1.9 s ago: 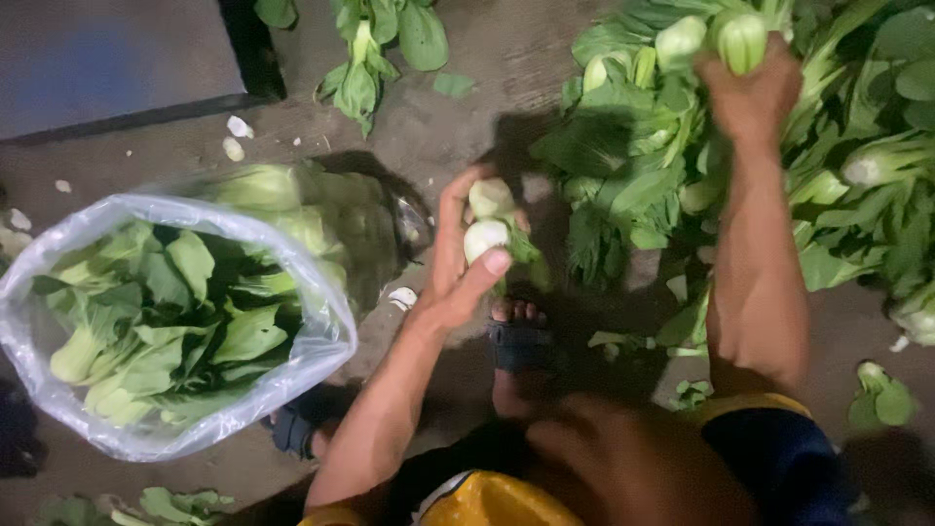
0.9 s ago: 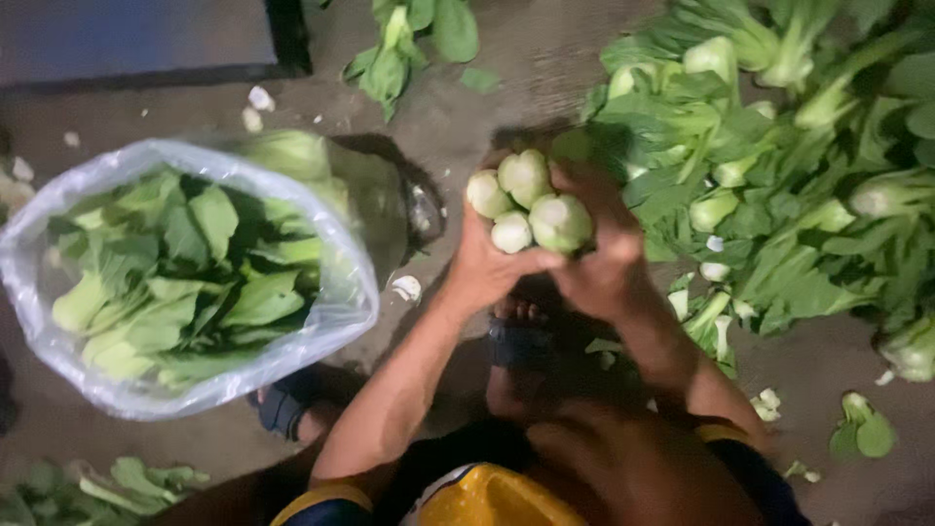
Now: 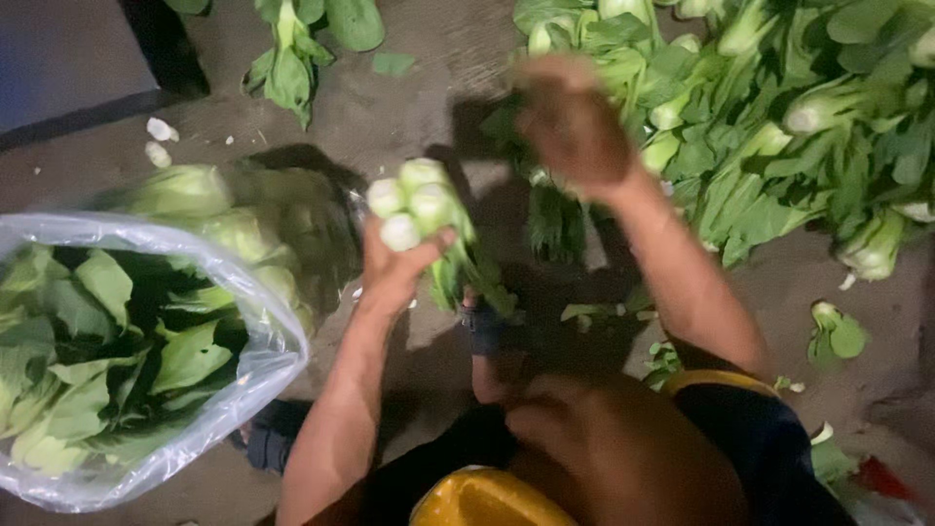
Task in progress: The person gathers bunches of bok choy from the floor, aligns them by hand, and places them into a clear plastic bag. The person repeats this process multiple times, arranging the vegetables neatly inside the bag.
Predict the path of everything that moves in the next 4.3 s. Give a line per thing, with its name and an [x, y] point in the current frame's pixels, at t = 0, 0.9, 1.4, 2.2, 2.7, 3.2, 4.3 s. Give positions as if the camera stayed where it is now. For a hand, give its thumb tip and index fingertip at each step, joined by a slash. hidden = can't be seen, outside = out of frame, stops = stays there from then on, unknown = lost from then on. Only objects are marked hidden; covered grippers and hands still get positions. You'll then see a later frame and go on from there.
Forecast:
bunch of bok choy: [421, 212] [401, 226] [403, 227] [456, 223] [433, 229] [399, 224] [439, 240]
left hand: [450, 233]/[430, 198] [428, 248]/[409, 213] [434, 253]/[414, 210] [488, 290]/[426, 192] [487, 281]/[406, 204] [428, 253]/[397, 217] [471, 280]/[379, 213]
right hand: [521, 124]/[511, 74] [785, 118]/[910, 41] [588, 41]/outside [511, 226]/[520, 137] [490, 238]/[491, 145] [462, 150]/[489, 66] [512, 280]/[497, 204]

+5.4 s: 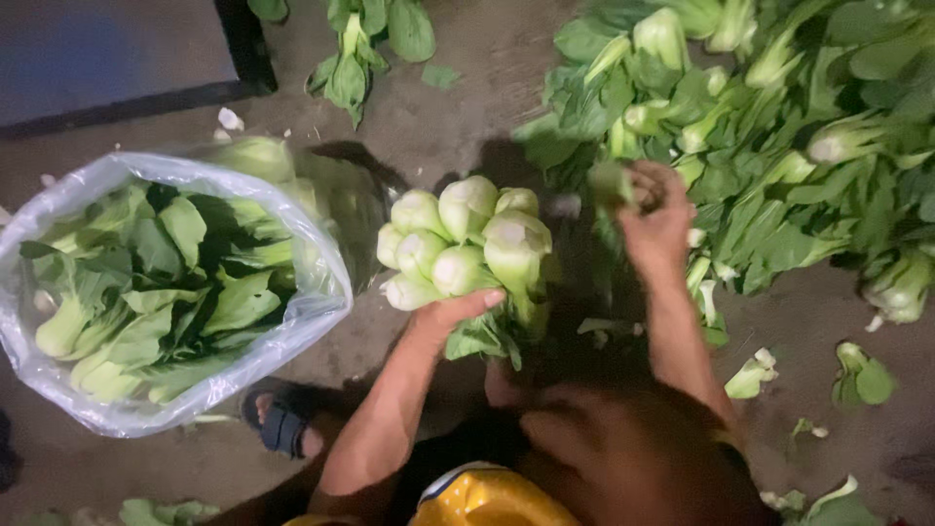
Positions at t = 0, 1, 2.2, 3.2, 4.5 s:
clear plastic bag of bok choy: [183, 285] [183, 285] [239, 308] [246, 273] [199, 258]
bunch of bok choy: [465, 251] [104, 302] [327, 305] [269, 294] [257, 241]
left hand: [491, 298]/[490, 254] [307, 357]/[271, 260] [298, 348]/[339, 288] [319, 213]/[330, 180] [308, 310]/[300, 274]
right hand: [614, 207]/[635, 168] [213, 429]/[217, 238] [270, 291]/[340, 159] [294, 194]/[290, 175] [186, 442]/[201, 382]

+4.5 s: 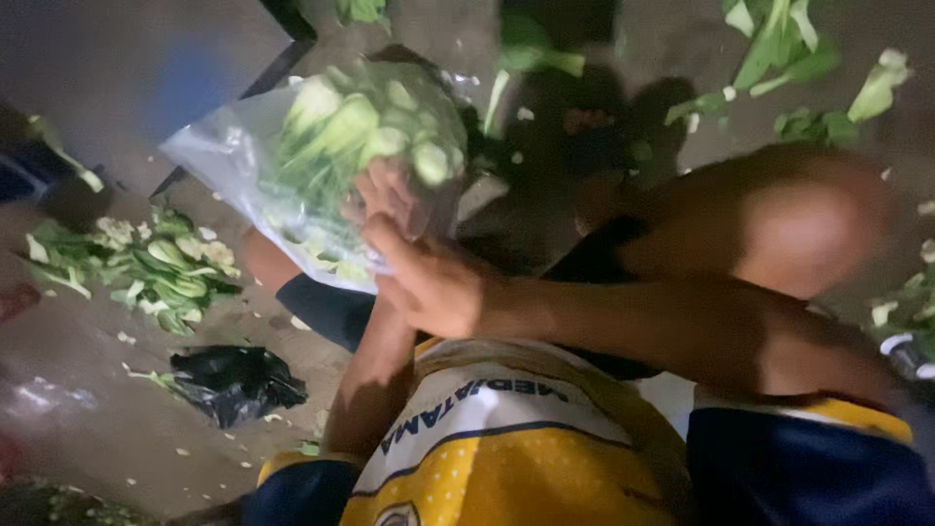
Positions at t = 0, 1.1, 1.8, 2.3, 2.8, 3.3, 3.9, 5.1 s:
clear plastic bag of bok choy: [321, 172] [355, 148] [340, 156] [367, 149] [389, 107] [365, 113] [362, 150] [350, 140]
bunch of bok choy: [351, 146] [374, 159] [388, 157] [377, 152] [336, 179] stops
left hand: [413, 192]/[393, 164] [354, 101]/[354, 88] [355, 66]/[345, 55] [383, 144]/[342, 115] [313, 207]/[302, 184] [256, 221]/[269, 213] [214, 217]/[244, 197] [247, 241]/[241, 237]
right hand: [383, 279]/[372, 238] [299, 44]/[325, 62] [266, 43]/[315, 53] [342, 35]/[370, 40] outside [429, 199]/[431, 192] [315, 179]/[305, 158] outside

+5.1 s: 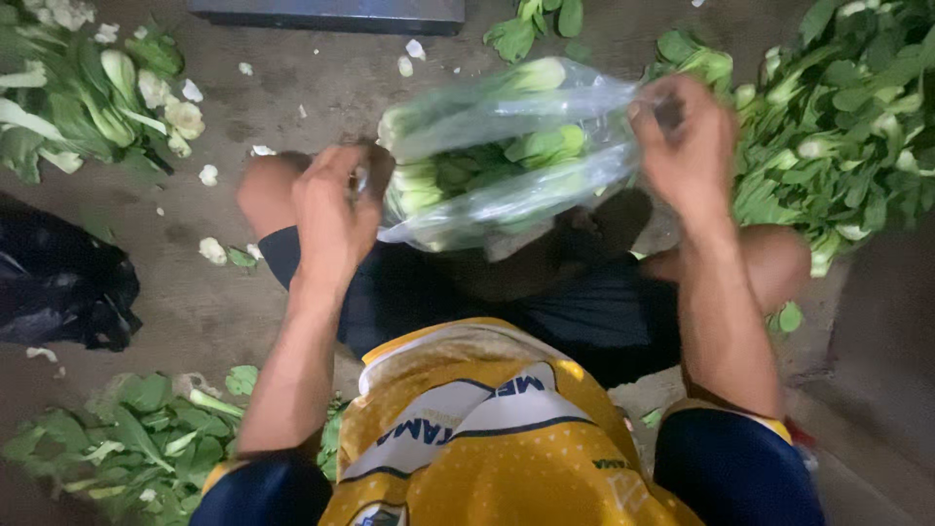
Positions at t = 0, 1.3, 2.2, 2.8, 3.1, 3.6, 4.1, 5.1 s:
clear plastic bag of bok choy: [508, 158] [462, 187] stops
bunch of bok choy: hidden [697, 135] [610, 169] [565, 185] [586, 190] [634, 174] [619, 168] [549, 201]
left hand: [382, 169]/[375, 162] [615, 295]/[620, 275] [639, 186]/[629, 158] [578, 196]/[567, 169] [591, 206]/[567, 167] [620, 208]/[601, 145] [612, 208]/[597, 148] [561, 220]/[547, 170]
right hand: [641, 111]/[657, 89] [708, 148]/[698, 120] [664, 174]/[685, 157] [685, 144]/[706, 119] [685, 55]/[738, 68] [652, 186]/[677, 155] [654, 181]/[666, 132] [687, 128]/[698, 115]

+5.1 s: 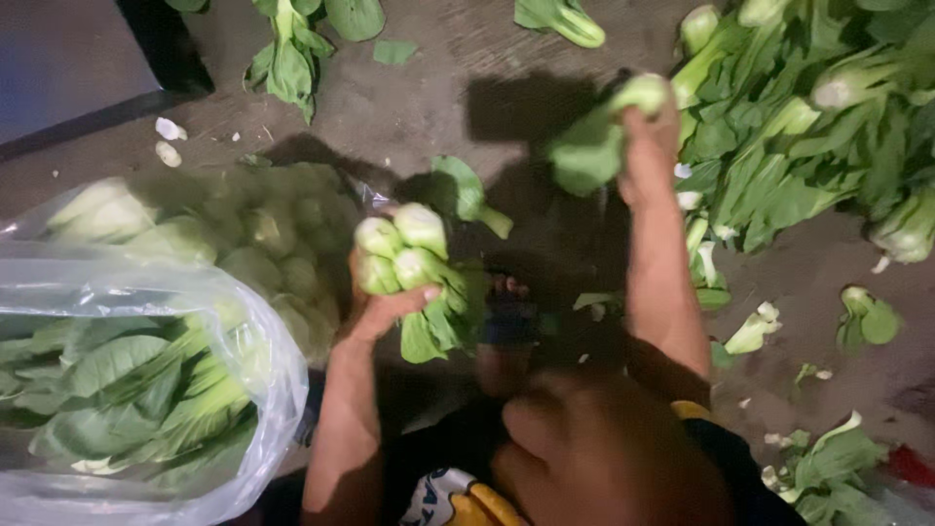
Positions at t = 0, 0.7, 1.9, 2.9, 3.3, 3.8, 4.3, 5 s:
bunch of bok choy: [412, 263] [423, 247] [471, 256] [431, 267] [435, 267] [457, 261] [507, 252] [588, 189]
left hand: [434, 287]/[403, 217] [462, 279]/[408, 201] [499, 309]/[449, 208] [456, 296]/[432, 234] [461, 298]/[442, 240] [498, 302]/[434, 216] [506, 306]/[458, 214] [582, 269]/[547, 174]
right hand: [608, 93]/[632, 61] [588, 71]/[628, 48] [521, 307]/[509, 191] [854, 134]/[876, 100] [760, 139]/[829, 116] [769, 176]/[855, 160] [576, 291]/[585, 177] [685, 218]/[712, 118]

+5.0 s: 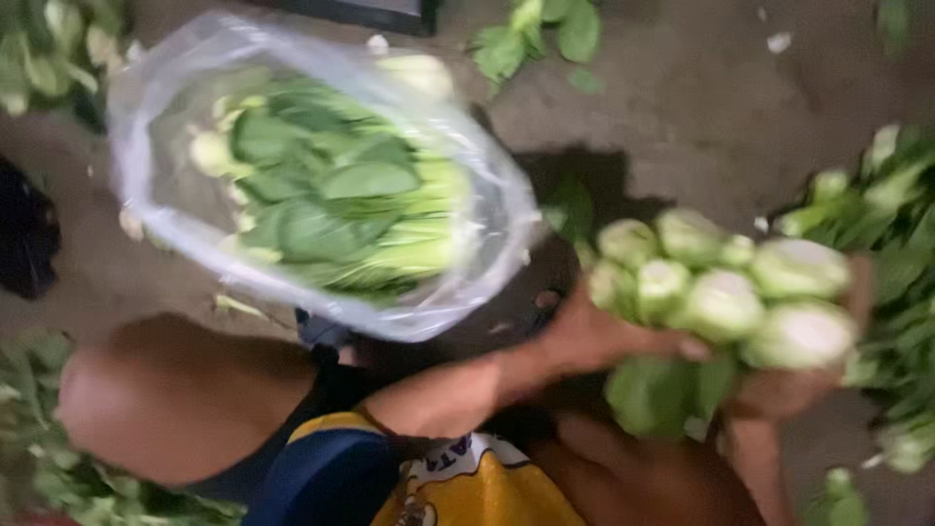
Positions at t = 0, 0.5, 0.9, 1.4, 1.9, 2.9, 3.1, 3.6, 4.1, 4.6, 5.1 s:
clear plastic bag of bok choy: [324, 175] [324, 175] [324, 175] [324, 175] [329, 183] [380, 167] [342, 183] [349, 198] [342, 200] [339, 198] [334, 153]
bunch of bok choy: [719, 295] [545, 203] [329, 222] [425, 235] outside [273, 205] [338, 206] [394, 229] [343, 231] [381, 224] [165, 88]
left hand: [693, 354]/[690, 267] [571, 329]/[589, 244] [331, 343]/[367, 245] outside/[192, 217] [218, 169]/[136, 122] [248, 37]/[257, 26] [189, 22]/[185, 0] [207, 35]/[215, 21] [195, 44]/[207, 32] [188, 38]/[203, 29] [198, 201]/[186, 169]
right hand: [792, 357]/[843, 294] [764, 289]/[886, 157] [357, 378]/[437, 191] [357, 369]/[556, 184] [418, 184]/outside [248, 125]/[204, 50] [280, 107]/[288, 84] [296, 81]/[349, 103] [270, 132]/[294, 114] [330, 126]/[324, 92] [189, 232]/[156, 178]

